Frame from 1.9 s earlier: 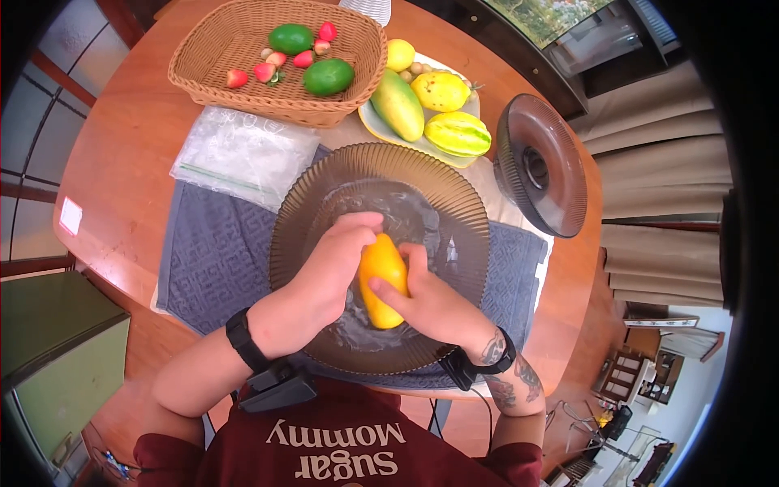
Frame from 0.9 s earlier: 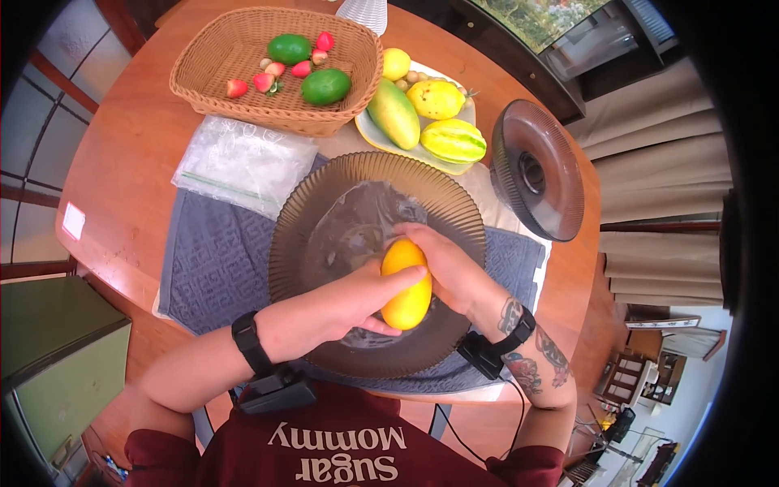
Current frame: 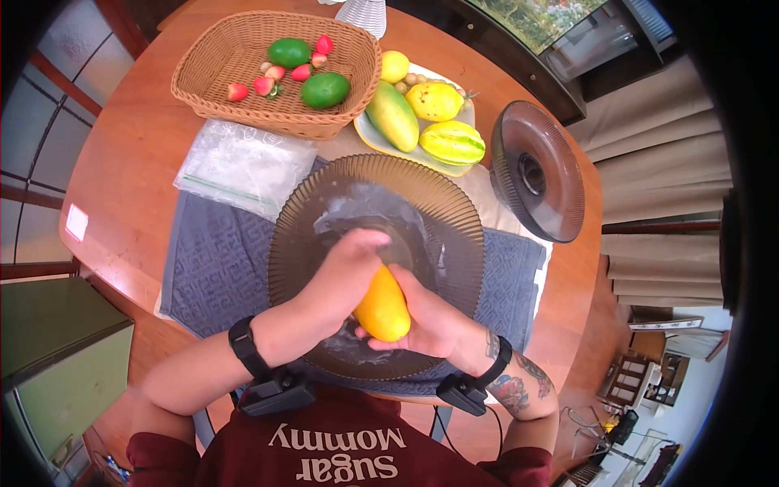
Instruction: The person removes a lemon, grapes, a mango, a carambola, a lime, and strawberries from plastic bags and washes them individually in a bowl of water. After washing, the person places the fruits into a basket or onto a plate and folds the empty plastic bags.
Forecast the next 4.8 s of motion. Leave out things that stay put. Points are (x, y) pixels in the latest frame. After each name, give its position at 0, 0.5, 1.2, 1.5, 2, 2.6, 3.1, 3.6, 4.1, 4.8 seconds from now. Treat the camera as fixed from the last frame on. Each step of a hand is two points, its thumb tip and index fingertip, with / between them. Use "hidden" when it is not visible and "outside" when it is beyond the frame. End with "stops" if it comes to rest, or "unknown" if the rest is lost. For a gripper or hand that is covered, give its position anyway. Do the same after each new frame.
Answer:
yellow mango: (381, 301) (391, 289) (377, 308) (352, 320) (355, 325) (401, 268) (363, 260) (361, 254) (358, 246) (369, 282)
left hand: (377, 257)/(390, 242) (378, 312)/(397, 250) (374, 347)/(354, 294) (354, 352)/(337, 284) (356, 313)/(332, 278) (371, 244)/(370, 225) (372, 246)/(361, 237) (383, 228)/(388, 243) (362, 217)/(375, 229) (375, 239)/(381, 239)
right hand: (394, 259)/(360, 287) (406, 264)/(379, 268) (419, 320)/(422, 276) (397, 342)/(401, 320) (398, 352)/(402, 340) (382, 294)/(433, 261) (388, 307)/(393, 266) (376, 219)/(368, 215) (363, 236)/(393, 226) (392, 254)/(373, 255)

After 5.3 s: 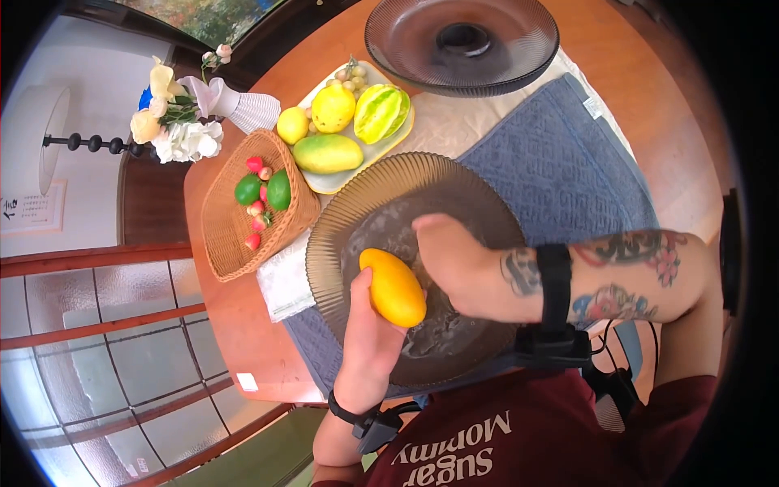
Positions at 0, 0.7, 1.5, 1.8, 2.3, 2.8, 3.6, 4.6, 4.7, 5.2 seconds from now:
yellow mango: (392, 287) (380, 273) (418, 273) (423, 312) (407, 256) (391, 289) (402, 272) (390, 271) (404, 278) (378, 271)
left hand: (364, 269)/(396, 258) (358, 269)/(397, 253) (406, 282)/(413, 253) (395, 268)/(404, 242) (405, 288)/(399, 257) (361, 275)/(386, 264) (372, 264)/(403, 249) (363, 262)/(389, 250) (377, 262)/(407, 250) (345, 265)/(379, 243)
right hand: (415, 234)/(407, 231) (376, 278)/(393, 242) (403, 237)/(418, 242) (402, 260)/(403, 272) (432, 216)/(425, 223) (420, 287)/(420, 292) (401, 301)/(415, 237) (410, 232)/(412, 229) (400, 239)/(403, 230) (399, 312)/(379, 240)

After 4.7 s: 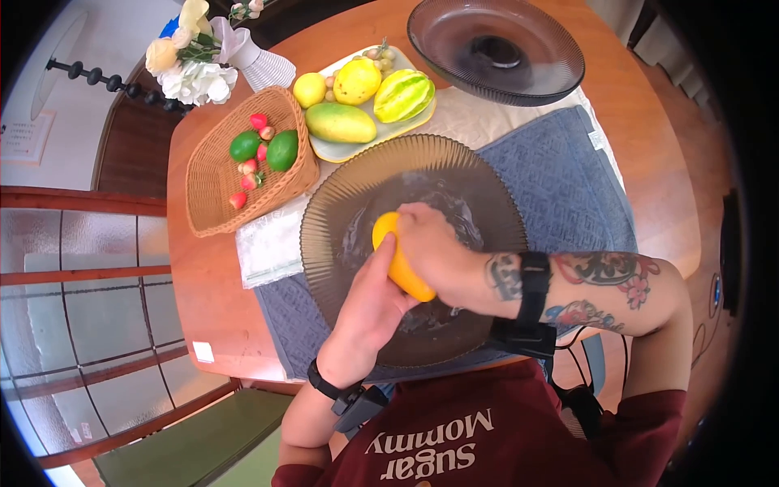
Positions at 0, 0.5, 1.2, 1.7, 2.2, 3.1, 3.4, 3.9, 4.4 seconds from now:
yellow mango: (400, 257) (388, 240) (456, 188) (381, 164) (328, 33) (311, 102) (315, 100) (319, 98) (314, 103)
left hand: (379, 235)/(407, 230) (354, 228)/(389, 214) (310, 268)/(318, 248) (374, 288)/(382, 261) (480, 363)/(476, 322) (509, 388)/(515, 336) (514, 393)/(520, 342) (416, 401)/(415, 328) (234, 222)/(245, 209)
right hand: (404, 217)/(403, 212) (404, 285)/(394, 209) (461, 228)/(465, 133) (380, 180)/(385, 118) (339, 48)/(323, 14) (318, 114)/(306, 68) (324, 112)/(326, 69) (326, 118)/(312, 47) (341, 104)/(317, 53)

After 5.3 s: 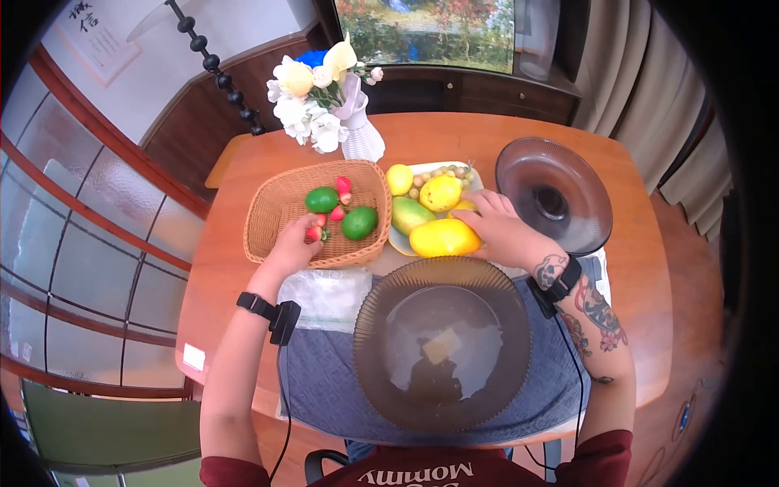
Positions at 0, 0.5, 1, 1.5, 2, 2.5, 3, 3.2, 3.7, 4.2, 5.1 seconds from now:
green lime: (359, 223) (363, 218) (411, 322) (426, 341) (442, 373) (435, 359) (442, 349) (424, 344) (437, 355) (434, 347) (443, 354)
left hand: (317, 240)/(318, 221) (367, 226)/(352, 209) (422, 330)/(397, 302) (437, 362)/(402, 339) (436, 355)/(419, 355) (443, 374)/(426, 345) (447, 365)/(427, 330) (435, 360)/(416, 333) (441, 370)/(432, 339) (446, 352)/(421, 326) (441, 375)/(438, 332)
right hand: (473, 253)/(456, 212) (474, 248)/(458, 229) (463, 348)/(450, 335) (464, 347)/(447, 339) (448, 349)/(430, 350) (460, 346)/(448, 331) (457, 339)/(435, 343) (454, 350)/(441, 336) (457, 351)/(440, 341) (454, 346)/(431, 356) (467, 349)/(455, 327)

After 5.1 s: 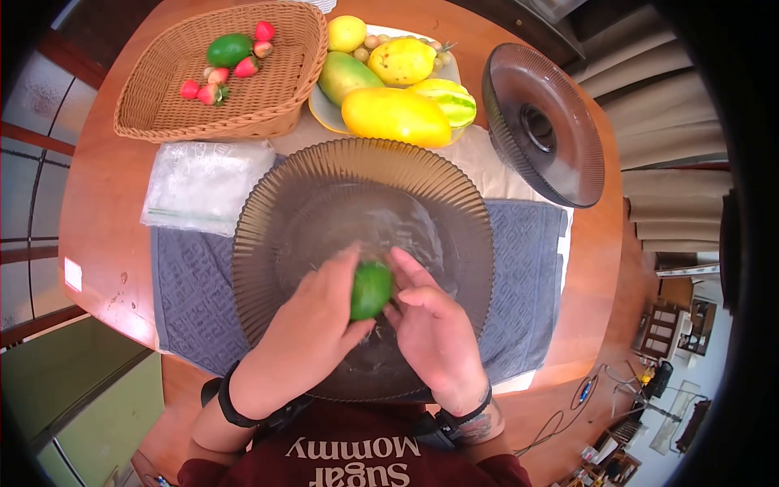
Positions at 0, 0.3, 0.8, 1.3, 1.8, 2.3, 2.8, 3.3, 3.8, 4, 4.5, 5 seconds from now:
green lime: (368, 289) (366, 274) (361, 271) (352, 270) (352, 264) (349, 268) (353, 278) (355, 280) (346, 273) (347, 276) (357, 286) (336, 260)
left hand: (363, 322)/(366, 256) (369, 306)/(367, 246) (357, 291)/(351, 235) (375, 299)/(338, 235) (370, 293)/(339, 226) (371, 300)/(341, 226) (379, 317)/(341, 231) (377, 315)/(346, 236) (376, 311)/(329, 225) (376, 314)/(332, 232) (382, 323)/(343, 245) (357, 287)/(316, 227)
right hand: (408, 292)/(390, 251) (404, 284)/(381, 254) (406, 277)/(386, 267) (401, 279)/(376, 279) (402, 274)/(374, 271) (387, 291)/(359, 286) (384, 295)/(353, 294) (388, 292)/(362, 286) (390, 294)/(368, 283) (387, 296)/(370, 288) (394, 290)/(368, 296) (420, 280)/(409, 303)

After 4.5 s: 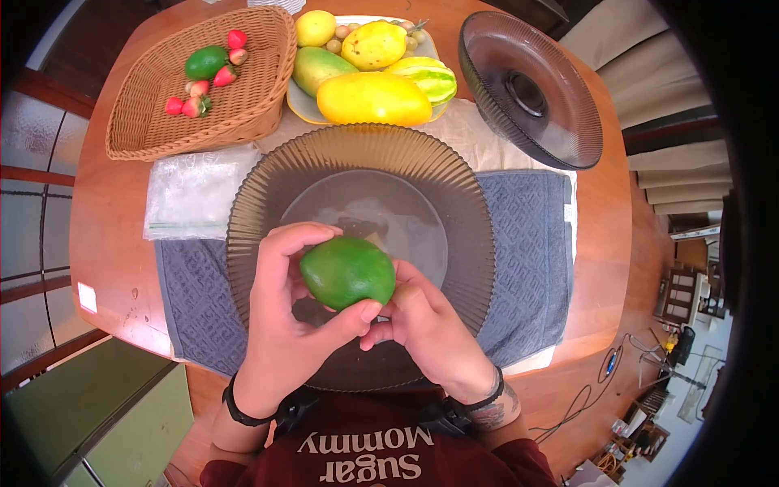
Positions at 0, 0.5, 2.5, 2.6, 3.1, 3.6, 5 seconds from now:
green lime: (347, 273) (321, 248) (350, 258) (350, 259) (352, 259) (354, 261) (361, 264)
small fruit stem: hidden (410, 277) (426, 257) (426, 257) (426, 256) hidden (402, 297)
left hand: (374, 308)/(323, 232) (345, 273)/(297, 218) (354, 286)/(334, 237) (354, 286)/(334, 237) (355, 287)/(336, 239) (356, 290)/(337, 242) (364, 296)/(334, 238)
right hand: (387, 274)/(362, 283) (414, 261)/(404, 285) (433, 250)/(424, 268) stops

